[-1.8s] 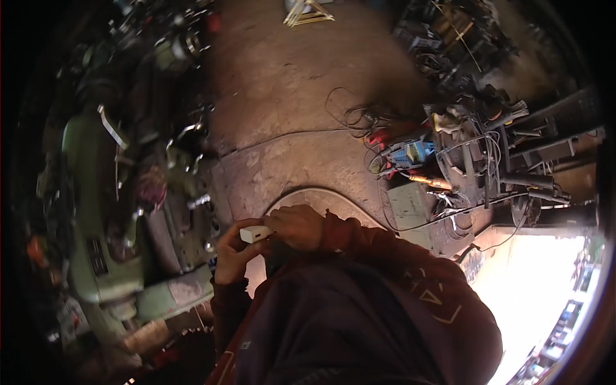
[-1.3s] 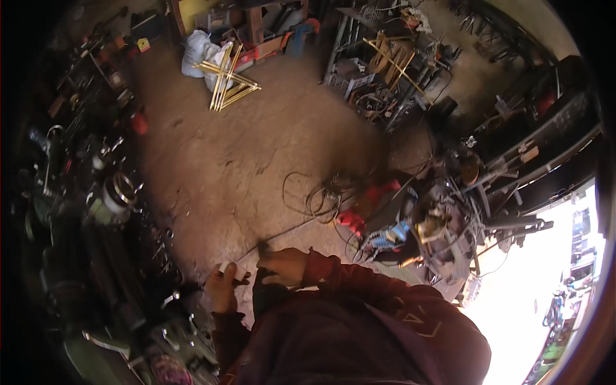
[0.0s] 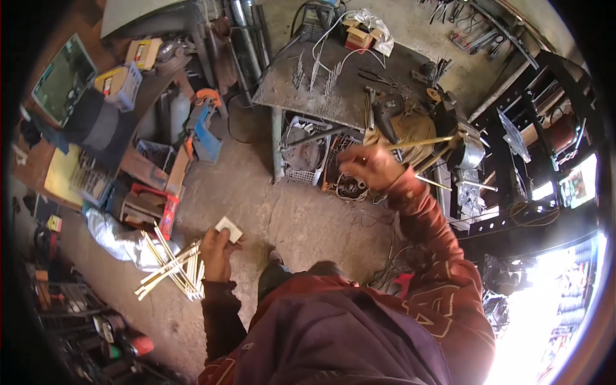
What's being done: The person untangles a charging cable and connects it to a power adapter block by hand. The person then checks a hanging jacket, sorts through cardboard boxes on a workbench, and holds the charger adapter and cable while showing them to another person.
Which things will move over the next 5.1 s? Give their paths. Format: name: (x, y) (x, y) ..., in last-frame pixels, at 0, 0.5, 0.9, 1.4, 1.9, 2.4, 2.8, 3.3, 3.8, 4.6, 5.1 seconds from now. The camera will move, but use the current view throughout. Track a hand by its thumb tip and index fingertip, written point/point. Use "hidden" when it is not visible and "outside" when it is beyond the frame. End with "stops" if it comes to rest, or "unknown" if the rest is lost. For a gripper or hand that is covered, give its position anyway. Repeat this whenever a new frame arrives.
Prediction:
white power adapter block: (229, 230) (256, 81) (282, 38) (259, 42) (261, 41) (285, 30) (288, 22) (293, 21) (314, 13) stops
white charging cable: (335, 70) (335, 70) (335, 70) (335, 70) (335, 70) (335, 70) (335, 70) (315, 70) (313, 26) (312, 28) (313, 32)
left hand: (226, 231)/(230, 228) (253, 79)/(257, 77) (274, 33)/(281, 37) (255, 38)/(266, 41) (257, 37)/(265, 42) (283, 27)/(291, 32) (287, 19)/(295, 24) (291, 17)/(298, 23) (312, 9)/(322, 13) (315, 12)/(321, 15) (312, 20)/(318, 16)
right hand: (344, 170)/(342, 161) (383, 48)/(385, 46) (385, 49)/(386, 46) (390, 61)/(391, 63) (379, 59)/(380, 59) (379, 85)/(379, 85) (372, 74)/(373, 74) (365, 72)/(368, 69) (331, 14)/(332, 9) (326, 17)/(327, 11) (325, 21)/(326, 16)

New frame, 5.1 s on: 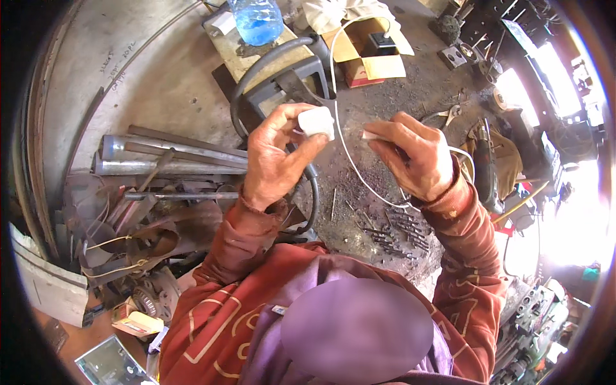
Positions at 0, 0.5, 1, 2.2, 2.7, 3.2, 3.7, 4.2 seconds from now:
white power adapter block: (316, 122) (375, 76) (368, 39) (375, 100) (368, 95) (362, 104) (357, 110) (344, 110)
white charging cable: (387, 202) (398, 198) (424, 155) (362, 176) (359, 160) (364, 167) (357, 164) (353, 165)
left hand: (321, 140)/(317, 112) (389, 90)/(382, 72) (385, 60)/(379, 43) (369, 92)/(383, 73) (364, 95)/(371, 74) (358, 97)/(363, 81) (353, 102)/(359, 86) (336, 108)/(344, 90)
right hand: (380, 145)/(373, 127) (385, 30)/(392, 23) outside/(392, 0) (412, 80)/(397, 76) (420, 78)/(408, 78) (400, 94)/(392, 95) (403, 90)/(391, 94) (415, 86)/(400, 84)

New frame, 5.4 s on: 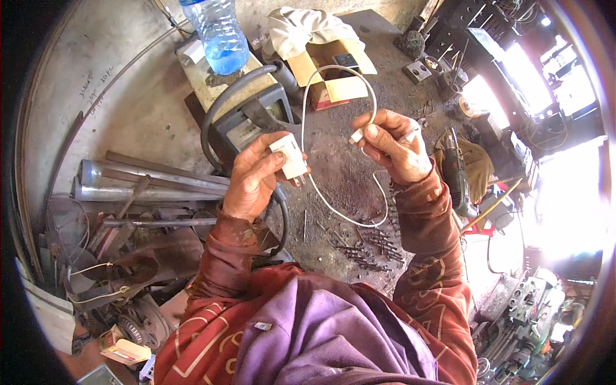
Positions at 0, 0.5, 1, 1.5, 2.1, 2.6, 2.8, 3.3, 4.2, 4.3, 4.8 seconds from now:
white power adapter block: (289, 157) (290, 158) (155, 82) (163, 58) (185, 49) (198, 62) stops
white power adapter block: (193, 51) (193, 51) (193, 51) (178, 57) (199, 60) (236, 152) (267, 172) (275, 169) (290, 177) stops
white charging cable: (316, 188) (312, 192) (301, 179) (297, 177) (297, 178) (297, 173) (297, 182) (300, 186) (314, 208) (314, 209) (305, 195)
left hand: (281, 155)/(290, 137) (289, 163)/(291, 137) (160, 82)/(171, 76) (186, 73)/(179, 52) (204, 69)/(193, 53) (241, 171)/(236, 131) (273, 178)/(271, 158) (262, 169)/(282, 144) (281, 176)/(297, 152) (280, 175)/(295, 152) (278, 173)/(292, 155)
right hand: (368, 129)/(358, 129) (358, 139)/(350, 137) (364, 140)/(357, 142) (361, 138)/(353, 142) (355, 141)/(348, 144) (351, 139)/(344, 138) (334, 154)/(326, 145) (325, 163)/(317, 155) (323, 158)/(315, 152) stops

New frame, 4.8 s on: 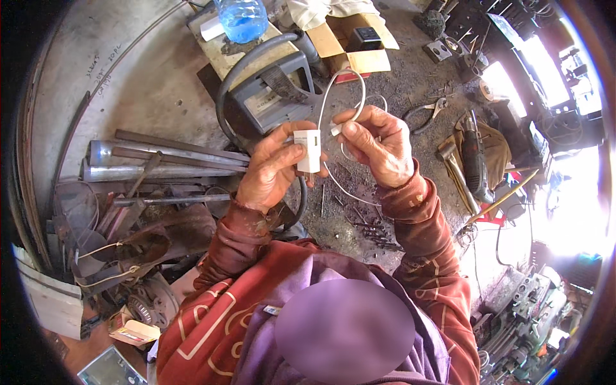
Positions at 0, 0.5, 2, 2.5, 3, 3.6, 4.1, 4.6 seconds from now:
white power adapter block: (307, 151) (304, 152) (300, 156) (300, 175) (409, 297) (464, 337) (500, 322) (514, 322)
white charging cable: (327, 168) (325, 156) (336, 166) (421, 293) (450, 347) (469, 348) (499, 329) (511, 328)
left hand: (300, 145)/(313, 127) (296, 149)/(310, 130) (292, 155)/(308, 133) (293, 174)/(309, 154) (410, 303)/(422, 281) (468, 339)/(470, 330) (504, 322)/(501, 318) (518, 320)/(514, 320)
right hand: (348, 126)/(339, 122) (360, 113)/(350, 109) (397, 106)/(384, 96) unknown

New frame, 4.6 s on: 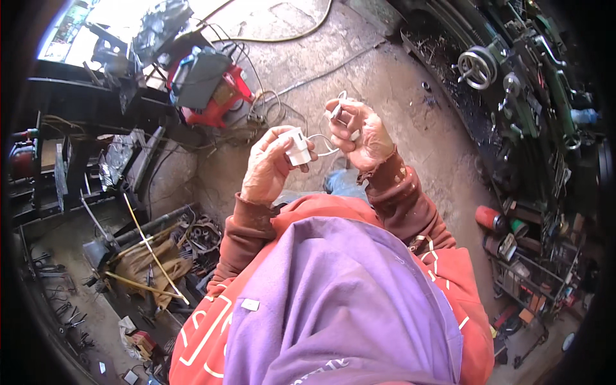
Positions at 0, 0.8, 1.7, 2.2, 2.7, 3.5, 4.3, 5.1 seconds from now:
white power adapter block: (295, 147) outside outside outside outside outside stops
white charging cable: (322, 138) outside outside outside outside outside outside outside
left hand: (286, 136)/(298, 132) outside outside unknown
right hand: (348, 103)/(333, 108) outside outside outside outside outside stops

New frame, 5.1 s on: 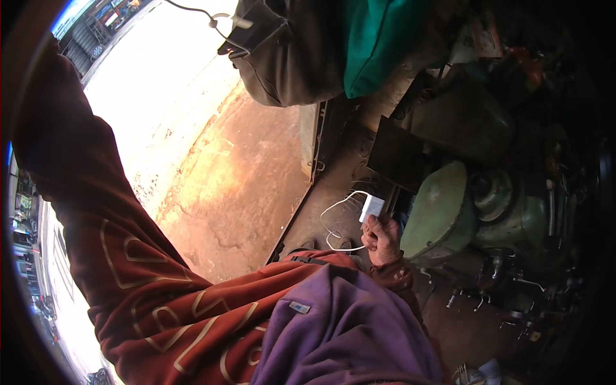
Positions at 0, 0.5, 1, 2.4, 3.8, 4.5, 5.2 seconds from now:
white power adapter block: (372, 209) (358, 198) (359, 217) (342, 215) (387, 357) (442, 383) outside
white charging cable: (324, 221) (329, 216) (312, 230) (312, 232) hidden (445, 383) outside
thin grayish-white USB cable: (210, 17) (158, 107) (237, 88) (219, 177) (425, 352) (471, 382) outside
left hand: (183, 16)/(183, 14) outside (259, 48)/(241, 56) (148, 30)/(174, 38) (444, 352)/(443, 348) outside outside
right hand: (372, 218)/(370, 220) (360, 209)/(357, 212) (359, 227)/(356, 226) (348, 223)/(331, 213) (388, 364)/(391, 354) outside/(437, 384) outside

